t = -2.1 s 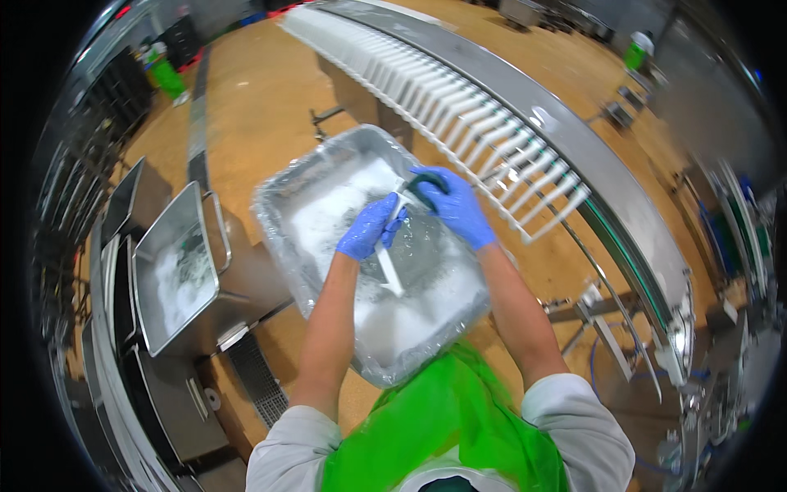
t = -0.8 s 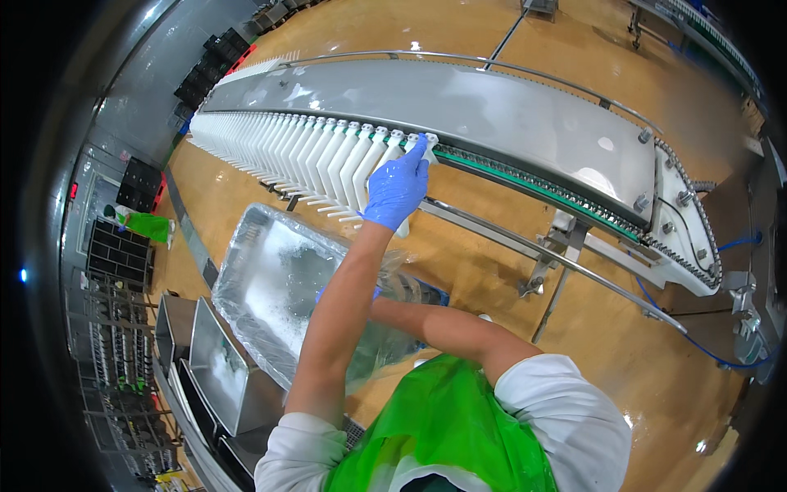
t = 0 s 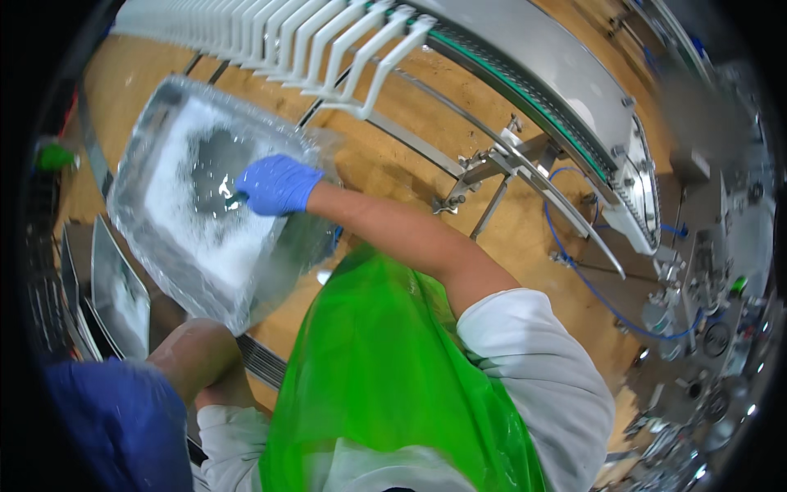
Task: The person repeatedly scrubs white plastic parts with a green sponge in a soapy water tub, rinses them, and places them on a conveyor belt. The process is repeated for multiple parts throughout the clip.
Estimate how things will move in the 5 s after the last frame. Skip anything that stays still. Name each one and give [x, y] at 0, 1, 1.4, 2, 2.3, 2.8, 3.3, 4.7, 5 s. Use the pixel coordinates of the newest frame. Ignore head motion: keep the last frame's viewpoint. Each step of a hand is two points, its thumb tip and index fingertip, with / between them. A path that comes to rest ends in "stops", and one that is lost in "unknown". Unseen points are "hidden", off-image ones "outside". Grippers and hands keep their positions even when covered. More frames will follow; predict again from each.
green scouring sponge: [237, 198] [248, 193] [252, 192] [249, 188] [242, 176] [242, 157] [243, 140] hidden [191, 152]
left hand: [157, 491]/[162, 474] outside outside outside outside [151, 152]/[149, 145] [247, 187]/[240, 184] [224, 187]/[229, 192] [192, 176]/[196, 167]
right hand: [254, 200]/[253, 197] [256, 193]/[259, 190] [257, 193]/[262, 189] [249, 188]/[255, 183] [241, 179]/[248, 171] [240, 190]/[240, 181] [244, 151]/[246, 146] [242, 172]/[246, 163] [174, 151]/[183, 145]

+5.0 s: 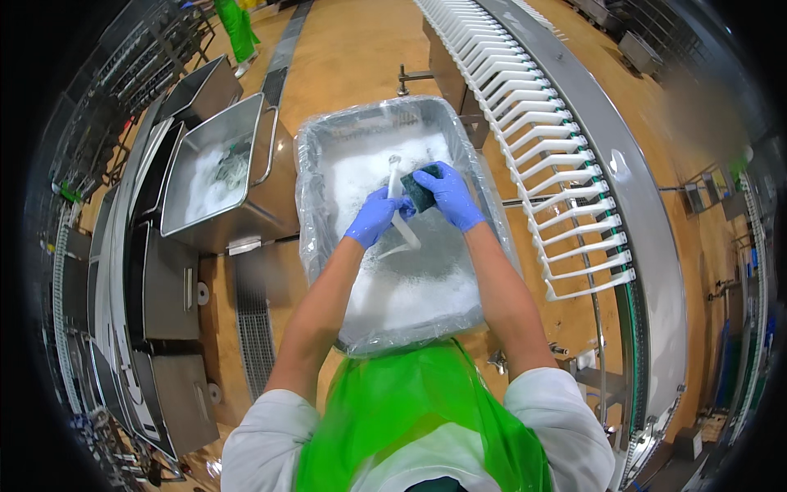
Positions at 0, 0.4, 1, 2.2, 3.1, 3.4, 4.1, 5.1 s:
white plastic hook part: [397, 219] [390, 224] [378, 232] [402, 193] [405, 203] [391, 223] [363, 224] [386, 229]
green scouring sponge: [422, 188] [425, 179] [398, 195] [444, 182] [426, 178] [426, 178] [427, 180] [412, 176]
left hand: [402, 202]/[410, 198] [421, 204]/[425, 198] [398, 213]/[406, 206] [405, 202]/[414, 204] [410, 207]/[416, 209] [400, 202]/[410, 195] [366, 172]/[381, 187] [399, 184]/[405, 206]
right hand: [417, 175]/[416, 171] [417, 167]/[425, 176] [396, 182]/[397, 191] [441, 169]/[430, 173] [415, 178]/[412, 183] [436, 230]/[439, 228] [428, 181]/[418, 169] [407, 165]/[403, 168]

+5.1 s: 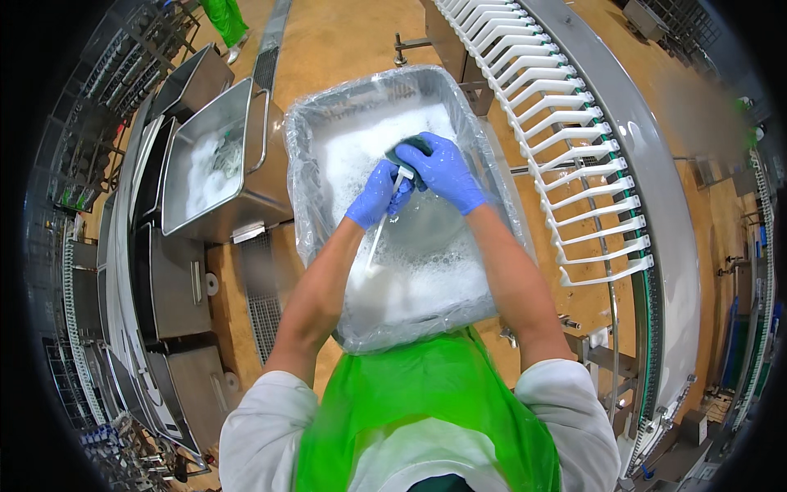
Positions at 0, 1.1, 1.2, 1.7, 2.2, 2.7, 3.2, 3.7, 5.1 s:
white plastic hook part: [385, 215] [385, 214] [387, 213] [380, 216] [382, 211] [418, 200] [429, 214] hidden [420, 190]
green scouring sponge: [409, 157] [438, 163] [432, 164] [433, 167] [453, 145] [436, 152] [429, 146] hidden [430, 139]
left hand: [396, 166]/[404, 190] [420, 170]/[428, 180] [430, 176]/[437, 184] [424, 187]/[429, 197] [419, 175]/[422, 179] [434, 165]/[434, 153] [444, 175]/[438, 161] [393, 190]/[385, 181] [418, 150]/[430, 162]
right hand: [403, 146]/[399, 148] [428, 148]/[422, 157] [418, 157]/[420, 161] [423, 159]/[423, 174] [449, 136]/[438, 135] [429, 142]/[421, 141] [424, 141]/[439, 153] [431, 198]/[434, 196] [426, 141]/[435, 144]

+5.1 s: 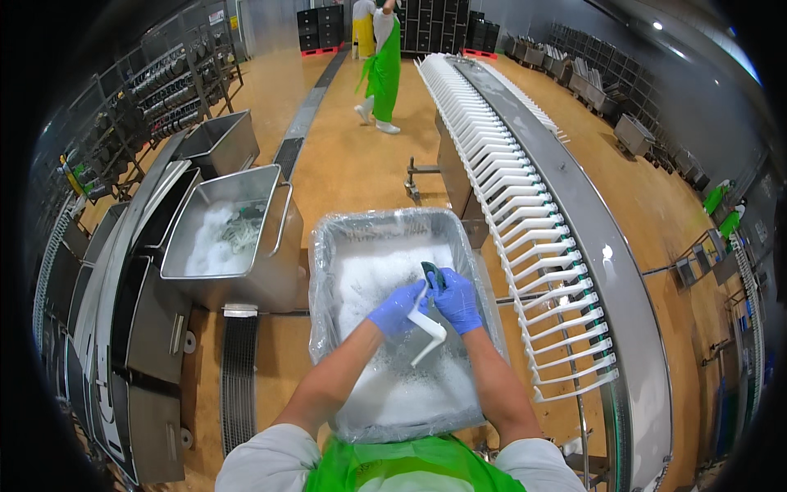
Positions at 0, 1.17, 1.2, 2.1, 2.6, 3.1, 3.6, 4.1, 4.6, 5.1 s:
white plastic hook part: [418, 317] [413, 329] [409, 329] [392, 283] [362, 290] [367, 295] [361, 314] [363, 307] [360, 298] [365, 302]
green scouring sponge: [433, 276] [426, 275] [422, 275] [410, 283] [400, 297] [385, 331] [410, 334] [375, 330] [414, 335] [381, 331]
left hand: [422, 283]/[430, 294] [421, 284]/[424, 294] [420, 285]/[423, 295] [378, 261]/[396, 249] [332, 247]/[357, 245] [345, 243]/[365, 266] [327, 247]/[351, 281] [344, 241]/[357, 266] [323, 241]/[346, 269] [333, 241]/[349, 267]
right hand: [430, 277]/[437, 280] [426, 276]/[430, 280] [422, 277]/[428, 282] [405, 295]/[411, 274] [396, 302]/[401, 300] [369, 353]/[384, 342] [413, 336]/[419, 326] [365, 342]/[377, 336] [427, 341]/[429, 335] [372, 339]/[367, 320]

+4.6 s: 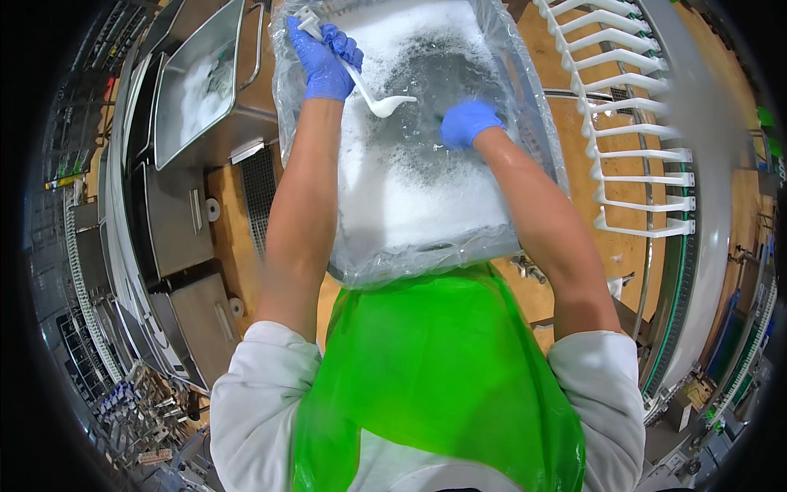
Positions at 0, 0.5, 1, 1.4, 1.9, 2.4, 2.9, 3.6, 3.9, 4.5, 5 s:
white plastic hook part: [353, 74] [363, 79] [353, 83] [352, 88] [352, 80] [354, 80] [359, 75] [376, 67] [387, 56] [389, 61] [382, 55]
green scouring sponge: [439, 119] [382, 110] [369, 106] [378, 116] [370, 105] [427, 99] [384, 116] [415, 82] [449, 56] [444, 61] [435, 60]
left hand: [284, 18]/[325, 41] [303, 15]/[331, 38] [305, 24]/[333, 46] [290, 28]/[320, 49] [292, 18]/[326, 47] [289, 17]/[323, 43] [322, 15]/[348, 41] [334, 4]/[362, 31] outside/[371, 5] [335, 11]/[358, 27] [313, 23]/[330, 37]
right hand: [457, 127]/[460, 119] [367, 122]/[362, 99] [353, 118]/[357, 107] [353, 121]/[357, 109] [364, 100]/[368, 99] [401, 102]/[404, 97] [360, 121]/[363, 106] [407, 57]/[393, 78] [438, 57]/[443, 40] [435, 43]/[432, 56] [432, 49]/[437, 41]

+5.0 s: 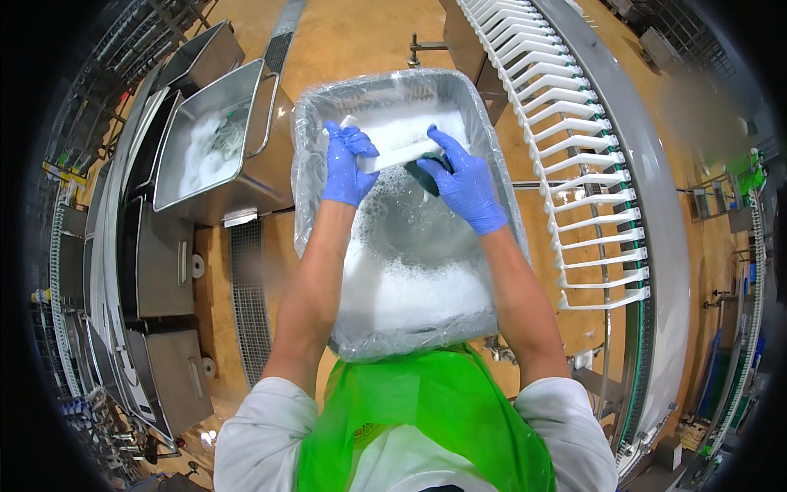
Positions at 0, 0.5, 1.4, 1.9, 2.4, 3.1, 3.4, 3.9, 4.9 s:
white plastic hook part: [384, 160] [383, 174] [448, 190] [384, 173] [360, 191] [389, 201] [394, 206] [402, 188] [391, 168]
green scouring sponge: [428, 172] [427, 177] [400, 154] [432, 174] [414, 240] [400, 191] [404, 183] [405, 187] [408, 194]
left hand: [329, 121]/[343, 138] [336, 115]/[358, 132] [379, 131]/[420, 132] [338, 116]/[372, 128] [334, 120]/[353, 153] [378, 127]/[397, 149] [388, 133]/[411, 153] [384, 119]/[400, 138] [357, 118]/[386, 131]
right hand: [426, 163]/[431, 154] [427, 158]/[403, 168] [385, 168]/[419, 130] [415, 195]/[421, 171] [418, 259]/[417, 244] [388, 196]/[394, 189] [395, 178]/[404, 173] [450, 166]/[453, 160] [410, 190]/[410, 156]

